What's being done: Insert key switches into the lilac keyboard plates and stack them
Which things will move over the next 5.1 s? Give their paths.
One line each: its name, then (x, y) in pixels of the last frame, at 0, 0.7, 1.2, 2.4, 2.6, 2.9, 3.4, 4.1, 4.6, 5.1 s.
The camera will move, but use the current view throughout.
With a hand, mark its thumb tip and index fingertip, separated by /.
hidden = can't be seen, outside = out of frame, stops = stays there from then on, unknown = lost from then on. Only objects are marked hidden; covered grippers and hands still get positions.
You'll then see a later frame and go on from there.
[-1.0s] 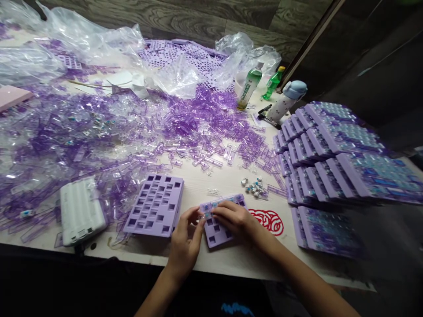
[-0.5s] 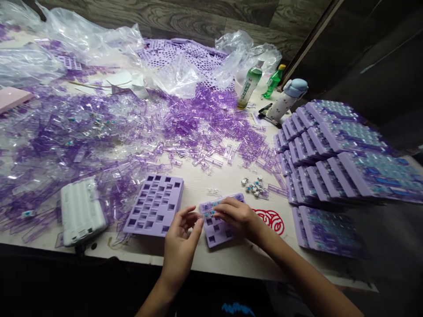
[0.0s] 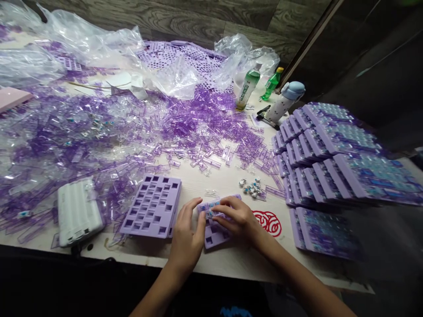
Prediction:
lilac keyboard plate: (221, 222) (225, 220) (223, 221) (228, 235) (229, 231) (226, 232) (219, 228) (227, 235) stops
left hand: (202, 213)/(202, 200) (208, 208)/(200, 196) (206, 209)/(202, 204) (221, 225)/(222, 221) (223, 228)/(214, 207) (214, 224)/(209, 210) (204, 220)/(205, 206) (211, 227)/(214, 213) stops
right hand: (215, 217)/(212, 210) (213, 219)/(210, 219) (215, 212)/(212, 211) (235, 218)/(228, 210) (234, 218)/(228, 209) (238, 193)/(234, 189) (250, 176)/(246, 172) (261, 191)/(255, 182) (271, 195)/(267, 185) (229, 183)/(227, 169)

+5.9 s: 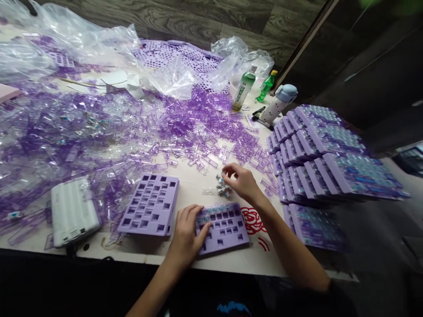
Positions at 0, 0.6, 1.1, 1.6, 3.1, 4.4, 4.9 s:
small blue key switch: (225, 173) (214, 220) (211, 217) (210, 216) (212, 216) hidden hidden
left hand: (205, 222)/(205, 208) (203, 215)/(204, 204) (203, 215)/(203, 204) (203, 215)/(202, 204) (204, 216)/(205, 204) (209, 215)/(208, 198) (211, 212)/(205, 203)
right hand: (224, 175)/(221, 172) (223, 227)/(213, 220) (219, 222)/(211, 217) (217, 218)/(211, 215) (220, 205)/(214, 200) (215, 220)/(211, 218) (216, 222)/(211, 219)

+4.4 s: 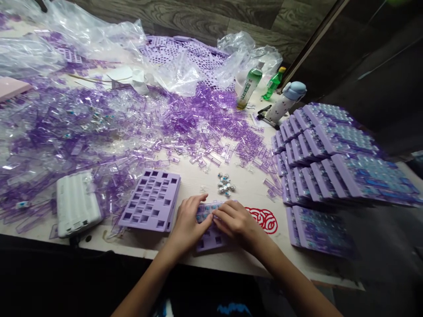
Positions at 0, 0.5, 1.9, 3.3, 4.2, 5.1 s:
left hand: (209, 213)/(209, 196) (211, 210)/(206, 200) (202, 191)/(209, 188) (215, 215)/(216, 213) (213, 216)/(215, 211) (211, 212)/(206, 191)
right hand: (215, 218)/(211, 216) (216, 220)/(211, 217) (217, 220)/(212, 217) (236, 212)/(230, 206) (230, 213)/(225, 207) (220, 217)/(212, 213)

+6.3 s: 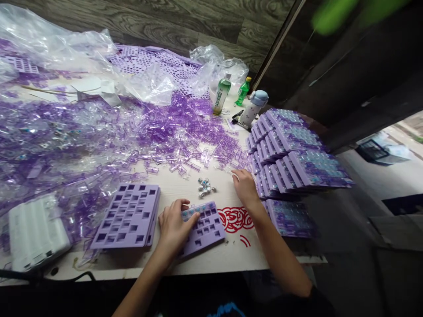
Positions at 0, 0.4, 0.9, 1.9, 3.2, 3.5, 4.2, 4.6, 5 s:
small blue key switch: hidden hidden hidden (208, 192) (200, 224) (198, 222) (202, 222) stops
left hand: (195, 212)/(189, 204) (193, 218)/(187, 205) (192, 220)/(188, 209) (188, 218)/(190, 214) (197, 231)/(199, 220) (193, 226)/(194, 212) (194, 226)/(195, 212) (194, 225)/(196, 211) (193, 232)/(198, 220)
right hand: (233, 174)/(229, 171) (224, 181)/(222, 179) (225, 182)/(223, 178) (210, 194)/(209, 192) (206, 226)/(201, 223) (203, 223)/(199, 220) (222, 199)/(218, 197) (223, 205)/(221, 200) (221, 203)/(220, 198)

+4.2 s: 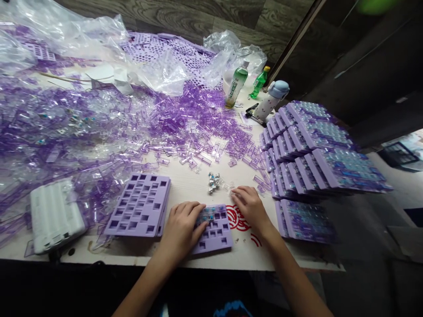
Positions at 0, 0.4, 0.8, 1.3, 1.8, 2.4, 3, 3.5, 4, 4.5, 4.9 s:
small blue key switch: hidden hidden hidden hidden hidden hidden hidden hidden (209, 187) (210, 213) (209, 212)
clear plastic keycap: (231, 192) (233, 199) (230, 198) (212, 214) (211, 215) hidden hidden hidden hidden hidden hidden
left hand: (204, 220)/(206, 207) (205, 220)/(206, 205) (203, 226)/(209, 215) (204, 229)/(212, 215) (205, 234)/(214, 218) (210, 237)/(212, 217) (203, 221)/(204, 207) (200, 227)/(202, 213) (196, 225)/(199, 210) (202, 217)/(204, 208) (204, 215)/(204, 211)
right hand: (234, 195)/(230, 193) (235, 202)/(232, 196) (233, 199)/(232, 195) (219, 220)/(211, 213) (216, 225)/(209, 220) (211, 225)/(208, 222) (217, 213)/(223, 190) (215, 211)/(217, 206) (209, 194)/(212, 195) (217, 216)/(212, 212) (215, 212)/(211, 208)

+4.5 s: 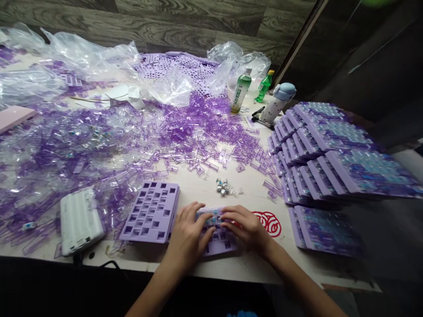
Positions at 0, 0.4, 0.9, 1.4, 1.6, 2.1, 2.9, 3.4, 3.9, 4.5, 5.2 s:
lilac keyboard plate: (214, 232) (214, 231) (212, 231) (211, 233) (211, 233) (211, 233) (208, 234) (206, 233) (207, 231) (208, 235) (205, 231)
clear plastic keycap: hidden hidden (235, 196) (235, 210) (238, 208) (232, 204) (219, 216) (217, 215) hidden hidden hidden
left hand: (211, 224)/(213, 215) (213, 222)/(213, 217) (211, 222)/(214, 217) (210, 222)/(213, 220) (211, 222)/(213, 220) (210, 223)/(212, 221) (207, 230)/(221, 219) (200, 231)/(220, 218) (211, 228)/(221, 217) (222, 236)/(225, 216) (223, 236)/(223, 215)
right hand: (226, 223)/(220, 219) (224, 219)/(220, 215) (237, 201)/(233, 197) (238, 211)/(235, 213) (240, 206)/(238, 209) (235, 207)/(232, 203) (225, 223)/(215, 217) (222, 226)/(213, 220) (246, 220)/(238, 213) (255, 203)/(250, 195) (229, 191)/(223, 184)

